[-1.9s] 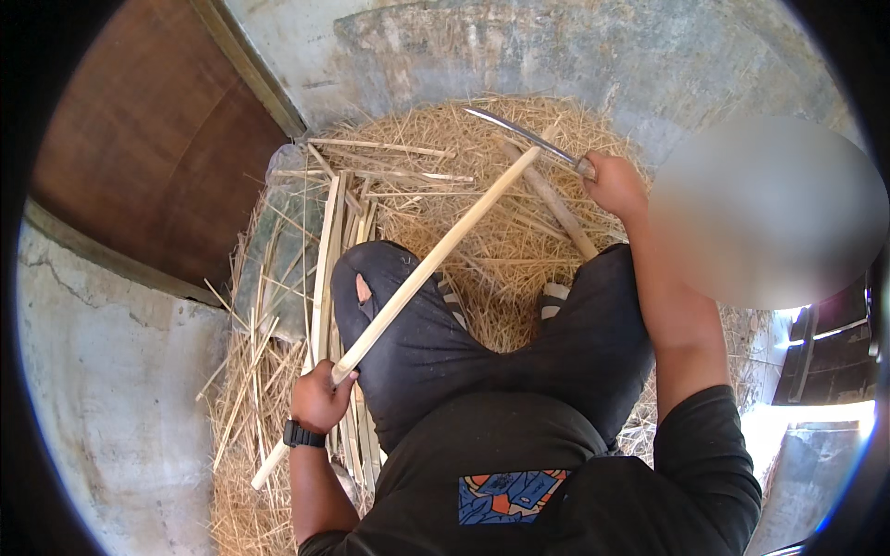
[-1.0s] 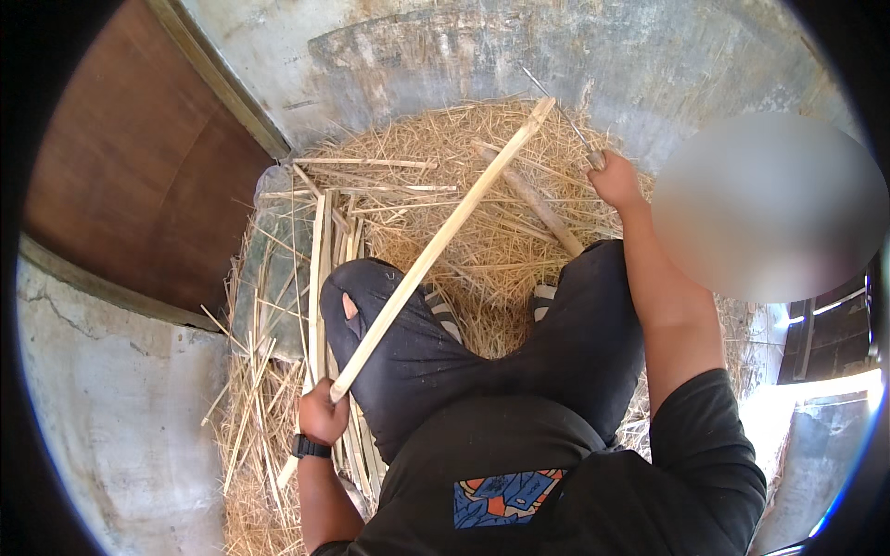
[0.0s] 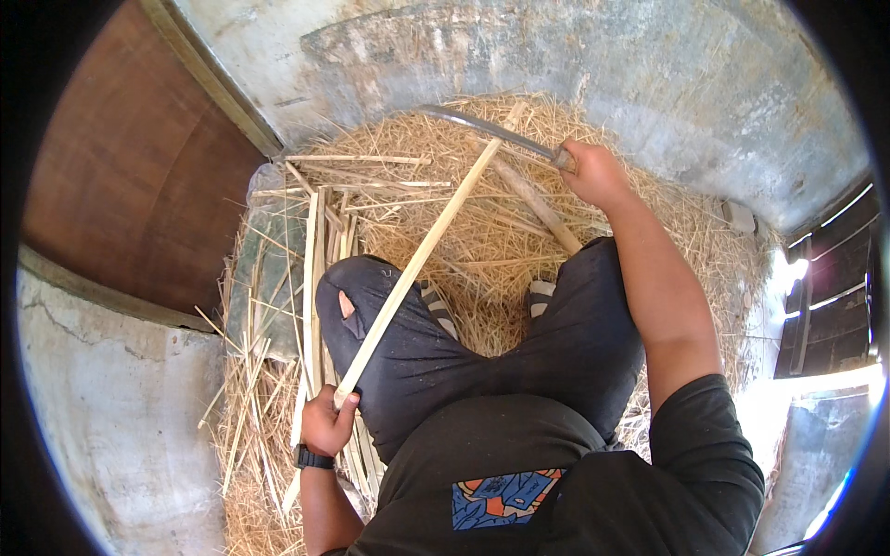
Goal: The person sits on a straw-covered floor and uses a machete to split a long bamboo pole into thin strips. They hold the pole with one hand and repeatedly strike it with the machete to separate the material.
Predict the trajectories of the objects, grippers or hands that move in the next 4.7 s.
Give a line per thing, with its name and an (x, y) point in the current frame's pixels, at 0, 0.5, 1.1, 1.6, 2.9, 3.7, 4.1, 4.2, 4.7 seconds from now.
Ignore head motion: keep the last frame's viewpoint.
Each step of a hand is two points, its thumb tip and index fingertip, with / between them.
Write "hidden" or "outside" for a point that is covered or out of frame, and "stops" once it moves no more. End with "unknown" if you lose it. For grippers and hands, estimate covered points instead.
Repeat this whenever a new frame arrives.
machete: (506, 135) (498, 146) (511, 129) (511, 141) (533, 129) (487, 153) (507, 130) (478, 165) (491, 150)
left hand: (356, 394)/(339, 405) (356, 394)/(337, 399) (353, 390)/(334, 395) (341, 382)/(329, 393) (347, 378)/(337, 390) stops
right hand: (564, 173)/(561, 150) (564, 175)/(559, 156) (570, 170)/(564, 153) (569, 176)/(564, 162) (572, 168)/(568, 155) (561, 178)/(553, 162) (569, 168)/(565, 156) (553, 171)/(549, 163) (556, 180)/(551, 167)

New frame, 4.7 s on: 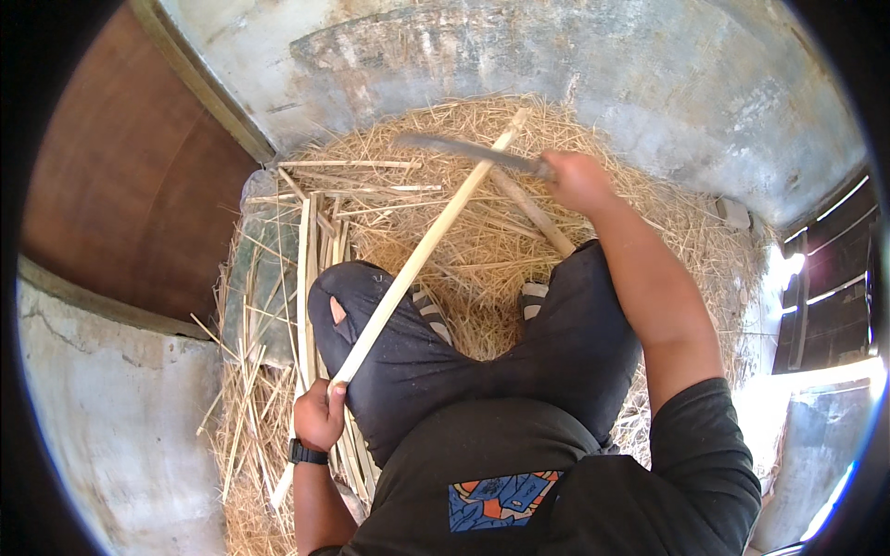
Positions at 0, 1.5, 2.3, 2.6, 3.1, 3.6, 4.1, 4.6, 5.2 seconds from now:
machete: (480, 153) (498, 131) (531, 121) (519, 124) (534, 119) (529, 121) (500, 136) (486, 144) (520, 133)
right hand: (546, 182)/(540, 169) (558, 173)/(552, 157) (567, 170)/(565, 158) (565, 174)/(562, 162) (573, 168)/(571, 155) (574, 170)/(572, 157) (562, 170)/(555, 158) (557, 172)/(549, 158) (563, 166)/(558, 155)

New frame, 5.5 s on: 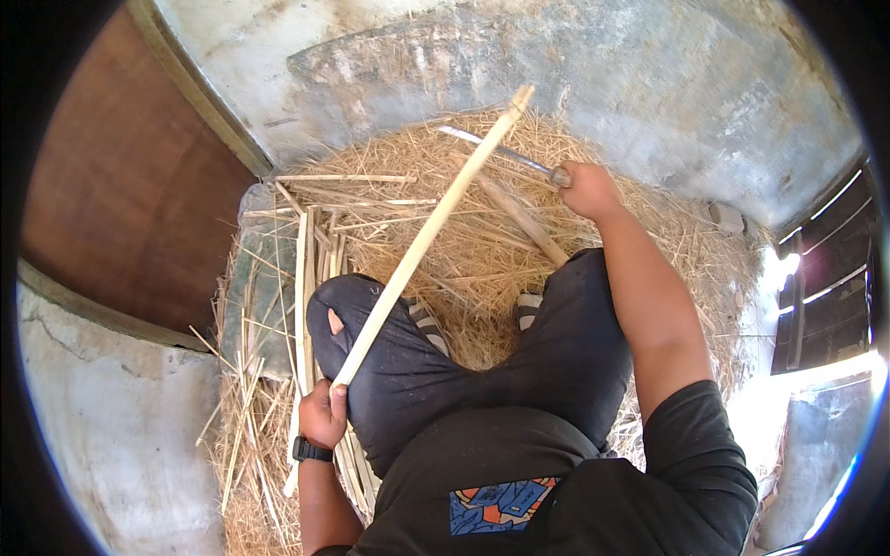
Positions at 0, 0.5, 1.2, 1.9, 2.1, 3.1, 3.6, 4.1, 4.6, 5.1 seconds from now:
long pale bamboo strip: (406, 270) (407, 272) (403, 274) (404, 274) (405, 272) (407, 279) (407, 270) (405, 271) (395, 290) (369, 300)
machete: (509, 153) (561, 107) (515, 123) (510, 124) (513, 122) (491, 147) (474, 173) (554, 113) (490, 147) (493, 133)
left hand: (342, 384)/(333, 398) (343, 386)/(335, 396) (345, 387)/(332, 396) (348, 389)/(332, 396) (348, 388)/(332, 395) (350, 389)/(334, 394) (346, 389)/(331, 393) (346, 385)/(331, 393) (351, 387)/(334, 393) (331, 376)/(312, 384)
right hand: (567, 189)/(559, 172) (570, 166)/(580, 155) (564, 171)/(565, 156) (559, 172)/(561, 154) (559, 171)/(563, 153) (559, 172)/(556, 157) (554, 185)/(548, 168) (573, 169)/(583, 157) (532, 192)/(534, 176) (539, 193)/(543, 177)

